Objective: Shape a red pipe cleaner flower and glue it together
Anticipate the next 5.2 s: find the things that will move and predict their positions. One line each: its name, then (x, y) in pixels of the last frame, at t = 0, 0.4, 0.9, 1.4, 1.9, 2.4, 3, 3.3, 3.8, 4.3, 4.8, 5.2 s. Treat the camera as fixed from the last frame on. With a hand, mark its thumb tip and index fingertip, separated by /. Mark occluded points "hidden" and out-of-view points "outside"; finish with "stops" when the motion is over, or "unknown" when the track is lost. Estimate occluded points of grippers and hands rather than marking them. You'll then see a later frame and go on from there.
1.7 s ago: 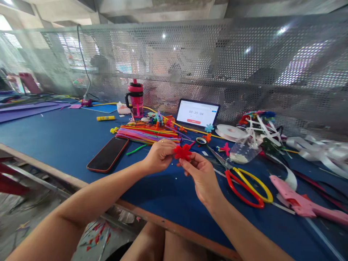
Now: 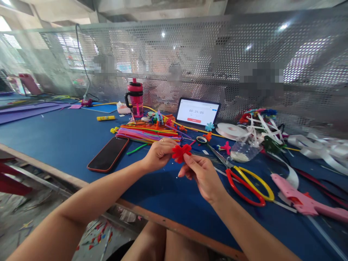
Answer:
red pipe cleaner flower: (181, 153) (182, 154) (183, 154) (182, 153) (171, 135) (169, 131) (170, 134) (170, 135) (171, 135) (173, 139) (174, 141) (177, 146)
pink hot glue gun: (299, 200) (299, 200) (299, 200) (299, 200) (299, 200) (299, 200) (299, 200) (302, 200) (304, 200) (304, 200) (304, 196) (251, 191)
left hand: (178, 153)/(181, 158) (180, 154)/(182, 159) (180, 154)/(183, 159) (178, 152)/(180, 159) (166, 137)/(171, 140) (164, 135)/(169, 137) (165, 136)/(170, 138) (165, 136)/(170, 141) (167, 137)/(171, 142) (169, 140)/(174, 143) (170, 141)/(175, 144) (173, 147)/(179, 150)
right hand: (185, 154)/(177, 162) (191, 150)/(188, 161) (198, 146)/(189, 158) (211, 137)/(205, 148) (233, 164)/(235, 166) (229, 145)/(233, 150) (283, 162)/(278, 162) unknown

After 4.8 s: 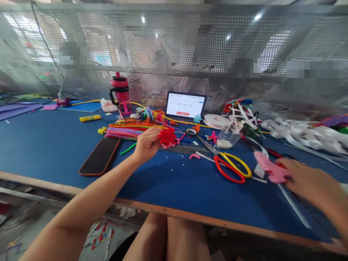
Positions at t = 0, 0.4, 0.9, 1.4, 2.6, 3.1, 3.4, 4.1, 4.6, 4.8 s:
pink hot glue gun: (273, 170) (235, 173) (212, 159) (211, 159) (212, 170) (280, 160) (258, 163) (252, 161) stops
right hand: (283, 177)/(275, 167) (220, 170)/(219, 166) (206, 159)/(207, 162) (206, 161)/(207, 162) (212, 159)/(209, 159) (276, 165)/(280, 160) (268, 163)/(263, 158) (186, 165)/(183, 164) (192, 157)/(187, 156) (192, 149)/(188, 148)

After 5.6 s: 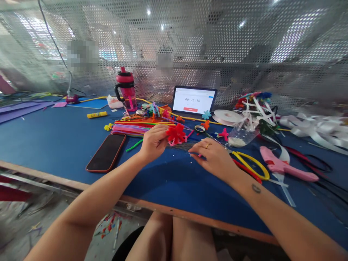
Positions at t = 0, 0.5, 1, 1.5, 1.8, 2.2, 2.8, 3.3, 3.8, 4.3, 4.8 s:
left hand: (170, 135)/(175, 138) (169, 135)/(174, 139) (171, 136)/(176, 139) (173, 139)/(178, 141) (173, 138)/(178, 141) (172, 137)/(177, 141) (172, 137)/(176, 142) (174, 139)/(180, 141) stops
right hand: (193, 154)/(189, 153) (175, 155)/(176, 157) (194, 142)/(191, 141) (187, 140)/(181, 138) (185, 142)/(179, 137) (188, 142)/(180, 136) (187, 145)/(178, 136) (186, 136)/(181, 123) (181, 139)/(177, 127) (185, 137)/(179, 126) (181, 139)/(178, 127)

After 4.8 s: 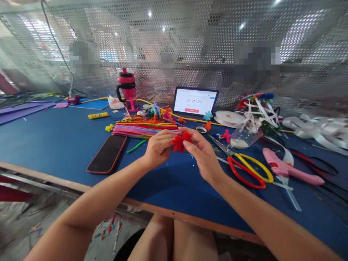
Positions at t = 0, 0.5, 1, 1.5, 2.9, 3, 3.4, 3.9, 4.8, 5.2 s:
red pipe cleaner flower: (181, 141) (182, 141) (182, 142) (183, 143) (188, 151) (188, 151) (188, 152) (188, 152) (191, 159) (191, 156)
left hand: (177, 143)/(183, 146) (177, 143)/(184, 145) (178, 144)/(184, 146) (177, 144)/(184, 146) (183, 152)/(190, 156) (183, 152)/(190, 156) (183, 152)/(189, 156) (183, 152)/(189, 157) (187, 157)/(192, 159) (185, 155)/(191, 158)
right hand: (184, 141)/(181, 129) (185, 141)/(180, 129) (185, 142)/(181, 129) (197, 138)/(191, 124) (192, 152)/(184, 139) (192, 151)/(184, 139) (191, 151)/(183, 139) (189, 152)/(183, 141) (193, 151)/(195, 156) (199, 147)/(192, 150)

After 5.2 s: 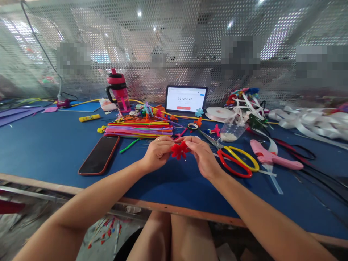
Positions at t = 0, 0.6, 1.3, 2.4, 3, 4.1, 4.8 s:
red pipe cleaner flower: (180, 150) (181, 150) (177, 146) (143, 102) hidden hidden hidden
small bent pink pipe cleaner piece: hidden hidden hidden (198, 151) (198, 151) (198, 151) (192, 144)
left hand: (174, 150)/(180, 153) (174, 150)/(180, 152) (172, 148)/(179, 151) (138, 104)/(141, 106) (129, 98)/(129, 97) (168, 141)/(172, 137) (168, 135)/(168, 134)
right hand: (186, 141)/(180, 144) (188, 139)/(182, 144) (180, 147)/(178, 144) (209, 128)/(209, 131) (217, 133)/(217, 133) (205, 130)/(207, 137) (192, 142)/(190, 143)

